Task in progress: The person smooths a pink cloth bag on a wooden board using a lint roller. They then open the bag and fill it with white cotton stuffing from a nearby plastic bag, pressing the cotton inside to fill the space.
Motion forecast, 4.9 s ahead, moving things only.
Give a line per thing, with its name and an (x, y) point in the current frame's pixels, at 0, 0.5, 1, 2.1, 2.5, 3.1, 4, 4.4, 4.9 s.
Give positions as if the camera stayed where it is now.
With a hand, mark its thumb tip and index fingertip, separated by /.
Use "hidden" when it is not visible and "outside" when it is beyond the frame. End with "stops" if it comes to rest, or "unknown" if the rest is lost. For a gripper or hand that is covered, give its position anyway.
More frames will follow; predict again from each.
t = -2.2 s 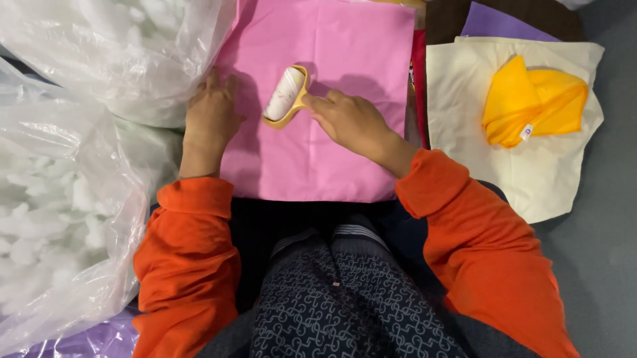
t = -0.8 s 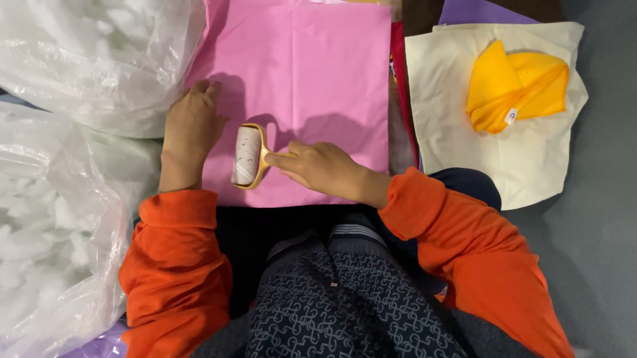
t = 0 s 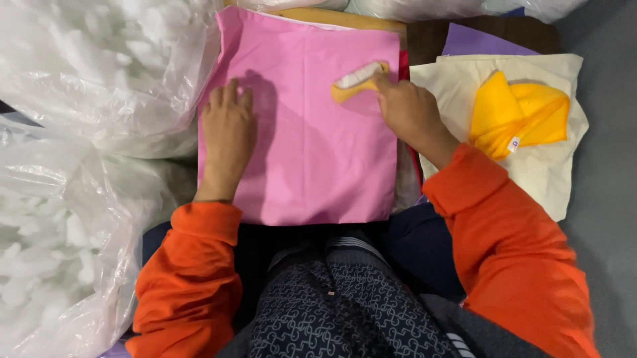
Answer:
pink cloth bag: (303, 121) (306, 118) (305, 119) (301, 129) (297, 124) (288, 151) (420, 168) (346, 191) (378, 120)
yellow-handled lint roller: (364, 84) (380, 129) (339, 40) (469, 70) (487, 77) stops
left hand: (254, 117)/(247, 95) (216, 116)/(222, 110) (222, 128)/(216, 88) (252, 92)/(251, 75) (254, 84)/(254, 74) (336, 138)/(336, 137) (326, 126)/(296, 101) (295, 111)/(295, 91) (294, 111)/(223, 89)
right hand: (377, 96)/(373, 82) (399, 123)/(395, 120) (357, 55)/(354, 41) (469, 88)/(466, 69) (350, 31)/(333, 4) (338, 162)/(335, 151) (431, 103)/(411, 103) (374, 218)/(372, 182) (479, 85)/(477, 85)

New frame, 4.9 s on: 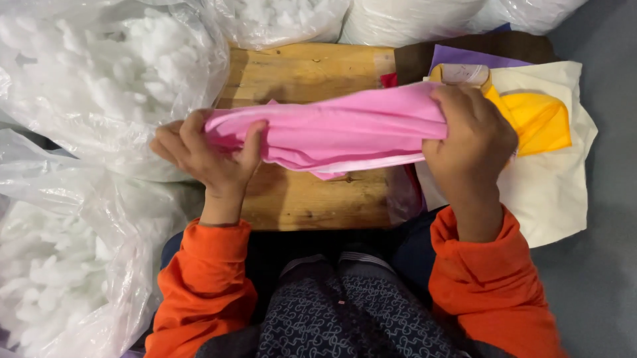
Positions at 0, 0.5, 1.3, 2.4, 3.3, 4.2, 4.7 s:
pink cloth bag: (328, 131) (326, 114) (271, 136) (319, 121) (351, 125) (330, 127) (319, 131)
left hand: (265, 129)/(206, 115) (227, 106)/(258, 105) (136, 131)/(155, 106) (250, 136)/(215, 109) (303, 132)/(279, 109) (197, 99)/(235, 95) (229, 110)/(237, 110)
right hand: (433, 95)/(432, 96) (410, 105)/(420, 79) (395, 120)/(370, 129) (440, 75)/(437, 75) (439, 84)/(431, 87) (422, 103)/(445, 87) (395, 114)/(421, 107)

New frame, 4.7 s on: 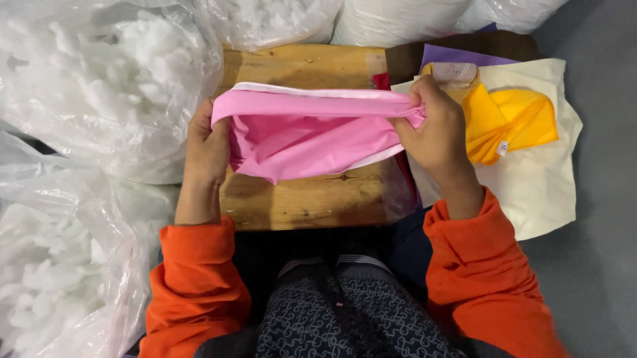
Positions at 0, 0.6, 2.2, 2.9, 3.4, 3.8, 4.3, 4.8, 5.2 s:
pink cloth bag: (317, 129) (312, 146) (318, 129) (313, 126) (300, 126) (314, 121) (303, 141) (303, 151) (299, 153)
left hand: (226, 111)/(234, 111) (215, 170)/(238, 160) (189, 135)/(218, 82) (225, 136)/(205, 95) (189, 116)/(174, 71) (236, 139)/(225, 99) (240, 169)/(235, 134) (246, 159)/(245, 142) (246, 141)/(243, 138)
right hand: (390, 113)/(415, 105) (416, 94)/(419, 78) (418, 96)/(414, 78) (395, 91)/(395, 70) (397, 120)/(380, 62) (410, 104)/(396, 107) (361, 179)/(359, 128) (361, 160)/(350, 126) (302, 157)/(294, 151)

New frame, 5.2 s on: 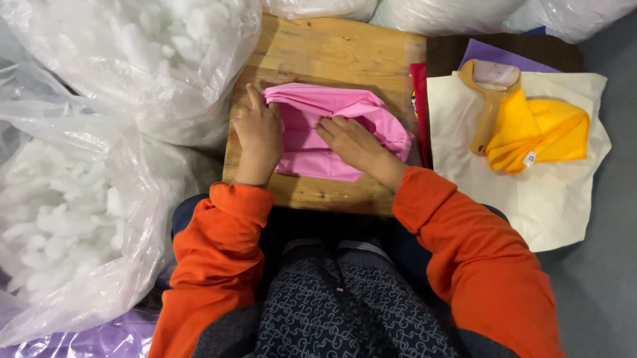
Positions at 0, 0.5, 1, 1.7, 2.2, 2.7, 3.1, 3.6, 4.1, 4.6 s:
handful of white cotton stuffing: hidden hidden hidden hidden (88, 213) outside (194, 150) (304, 96) (284, 88) (305, 99)
left hand: (272, 110)/(269, 107) (290, 108)/(288, 109) (288, 117)/(290, 109) outside (88, 232)/(17, 219) outside (196, 163)/(132, 124) (310, 92)/(303, 78) (280, 80)/(265, 61) (288, 89)/(275, 65)
right hand: (328, 135)/(320, 128) (350, 131)/(349, 125) (347, 161)/(325, 100) (96, 259)/(23, 264) (130, 208)/(126, 203) outside (192, 149)/(185, 107) (349, 122)/(352, 116) (361, 142)/(353, 124) (332, 127)/(350, 64)

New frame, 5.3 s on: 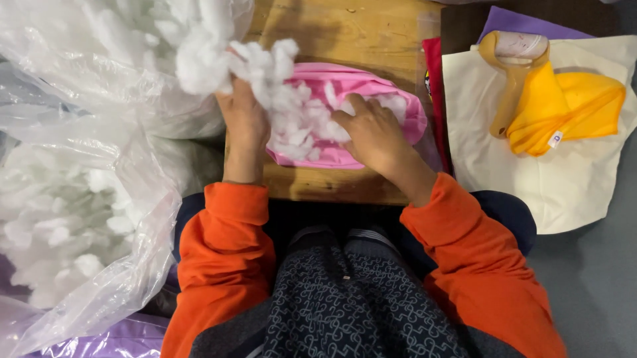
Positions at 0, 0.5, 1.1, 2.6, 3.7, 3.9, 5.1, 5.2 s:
pink cloth bag: (333, 114) (333, 114) (333, 114) (337, 120) (340, 128) (343, 126) (336, 116) (332, 116)
handful of white cotton stuffing: (264, 85) (285, 97) (308, 102) (350, 114) (384, 129) (366, 122) (344, 122) (334, 120)
left hand: (258, 78)/(244, 49) (289, 90)/(281, 60) (290, 106)/(291, 79) (299, 131)/(288, 128) (349, 125)/(351, 112) (308, 117)/(309, 88) (308, 123)/(318, 109) (308, 129)/(320, 115)
right hand: (346, 143)/(336, 120) (322, 119)/(330, 83) (359, 122)/(346, 85) (296, 155)/(293, 151) (412, 111)/(411, 94) (368, 122)/(361, 104) (346, 120)/(348, 110) (341, 125)/(338, 120)

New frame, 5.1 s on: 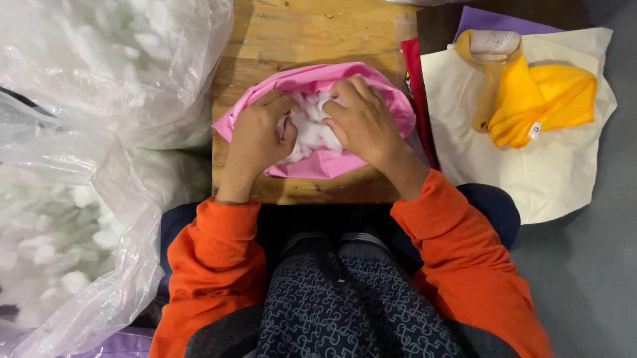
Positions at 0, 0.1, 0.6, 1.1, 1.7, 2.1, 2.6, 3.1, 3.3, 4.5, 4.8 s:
pink cloth bag: (317, 119) (315, 119) (306, 118) (303, 119) (311, 121) (307, 124) (303, 127) (291, 125) (298, 115) (301, 125) (267, 141)
handful of white cotton stuffing: (313, 125) (311, 121) (305, 122) (292, 123) (288, 128) (278, 134) stops
left hand: (293, 127)/(303, 114) (294, 133)/(306, 119) (290, 133)/(294, 129) (273, 125)/(284, 110) (245, 111)/(238, 116) (210, 123)/(237, 87) (211, 96)/(240, 72) (203, 127)/(221, 65) (187, 99)/(205, 81) (230, 112)/(227, 75) (138, 74)/(87, 50)
right hand: (331, 123)/(332, 113) (327, 128)/(323, 123) (352, 118)/(348, 115) (307, 139)/(295, 124) (320, 142)/(318, 144) (402, 106)/(397, 104) (371, 141)/(377, 126) (342, 147)/(353, 108) (418, 104)/(409, 99) (345, 133)/(323, 92) (184, 65)/(148, 16)

